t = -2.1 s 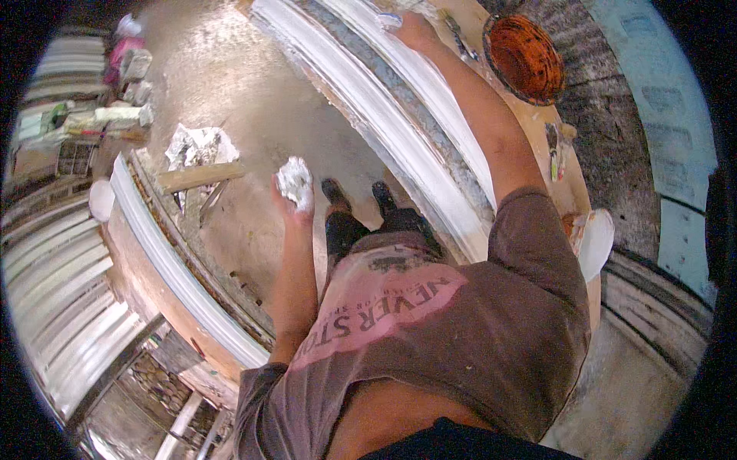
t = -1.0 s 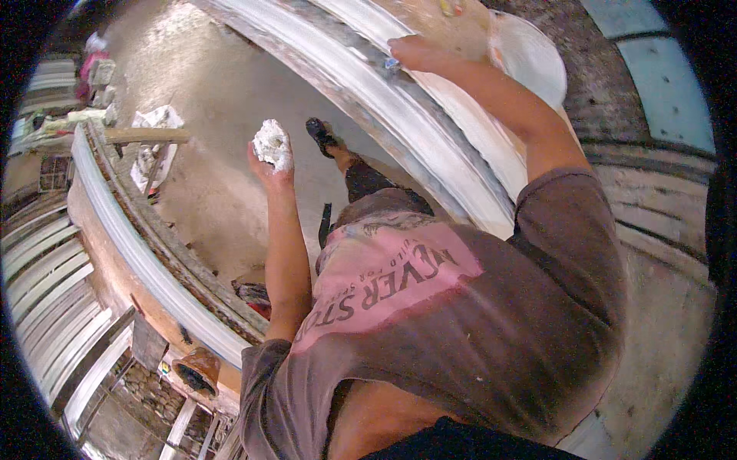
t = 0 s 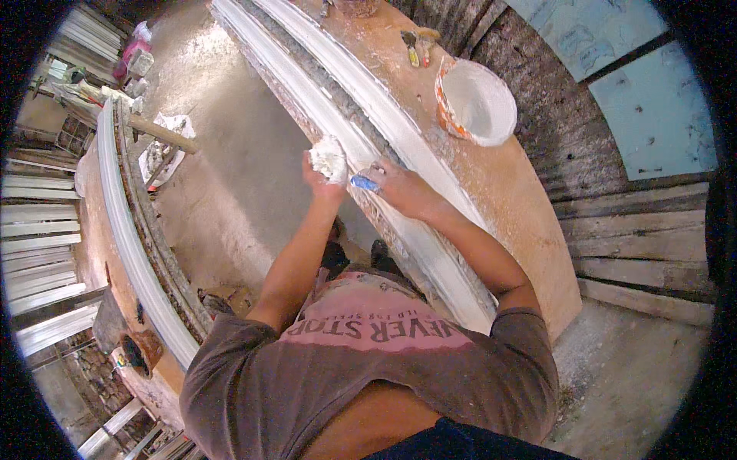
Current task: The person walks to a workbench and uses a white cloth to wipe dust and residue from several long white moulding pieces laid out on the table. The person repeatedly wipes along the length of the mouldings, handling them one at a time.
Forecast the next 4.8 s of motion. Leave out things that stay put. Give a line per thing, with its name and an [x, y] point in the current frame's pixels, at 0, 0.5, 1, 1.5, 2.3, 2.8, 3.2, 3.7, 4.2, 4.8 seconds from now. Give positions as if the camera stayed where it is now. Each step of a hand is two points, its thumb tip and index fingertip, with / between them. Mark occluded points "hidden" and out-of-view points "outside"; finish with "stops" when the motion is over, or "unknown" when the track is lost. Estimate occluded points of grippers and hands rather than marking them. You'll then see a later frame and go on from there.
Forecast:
white plaster lump: [328, 159] [268, 146] [248, 134] [308, 171] [412, 289] [388, 261] [343, 273] [349, 281] [356, 279] [362, 288]
small blue scraper: [364, 182] [325, 49] [337, 77] [411, 184] [480, 285] [419, 292] [391, 153] [435, 213] [470, 259] [502, 350]
left hand: [305, 150]/[324, 136] [252, 142]/[263, 130] [234, 133]/[243, 120] [291, 164]/[306, 152] [399, 278]/[414, 267] [367, 257]/[387, 240] [321, 268]/[332, 253] [328, 279]/[338, 264] [337, 267]/[354, 257] [343, 275]/[363, 267]
right hand: [382, 188]/[368, 173] [329, 49]/[334, 48] [343, 71]/[344, 68] [418, 176]/[420, 173] [487, 285]/[490, 278] [434, 294]/[421, 285] [400, 156]/[401, 152] [444, 210]/[443, 205] [476, 255]/[477, 252] [507, 346]/[511, 340]

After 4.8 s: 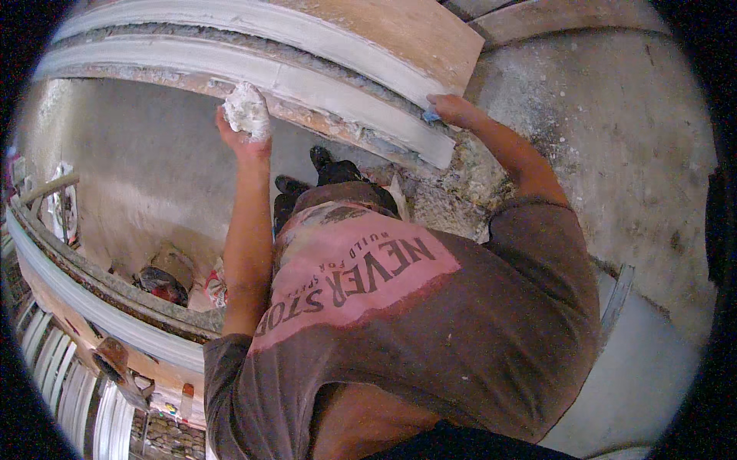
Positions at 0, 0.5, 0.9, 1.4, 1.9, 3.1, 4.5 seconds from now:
white plaster lump: [245, 110] [242, 109] [231, 91] [193, 144] [196, 135] [106, 173] hidden
small blue scraper: [430, 115] [398, 104] [257, 120] [233, 60] [376, 117] [198, 64] hidden
left hand: [220, 110]/[235, 89] [215, 104]/[236, 85] [200, 94]/[223, 69] [169, 155]/[178, 129] [172, 146]/[182, 118] [93, 184]/[92, 163] unknown
right hand: [432, 108]/[433, 102] [403, 108]/[403, 96] [272, 125]/[256, 108] [245, 55]/[241, 51] [384, 110]/[378, 106] [198, 56]/[206, 47] unknown

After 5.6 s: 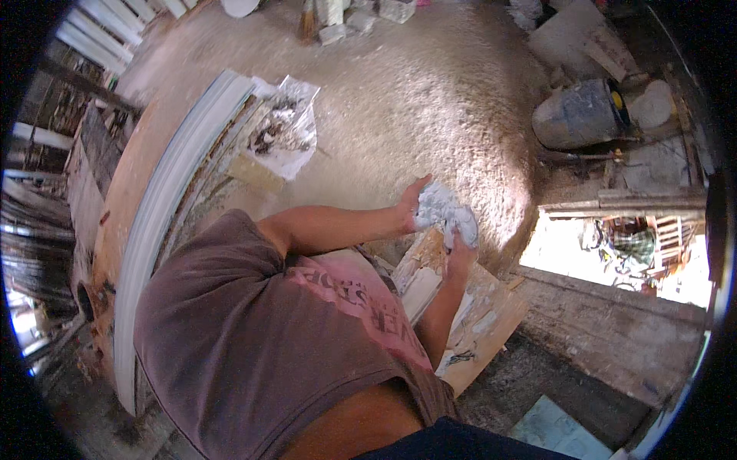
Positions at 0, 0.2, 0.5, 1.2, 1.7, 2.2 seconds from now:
white plaster lump: [435, 206] [432, 161] [316, 76] hidden hidden hidden
small blue scraper: [459, 224] [490, 271] hidden hidden hidden hidden
left hand: [431, 173]/[449, 186] [424, 133]/[444, 143] [320, 57]/[319, 64] [228, 38]/[214, 37] [296, 24]/[288, 29] [442, 11]/[439, 14]
right hand: [456, 230]/[465, 218] [486, 271]/[491, 268] [497, 306]/[500, 309] [480, 285]/[485, 290] [511, 180]/[515, 185] [516, 83]/[518, 85]

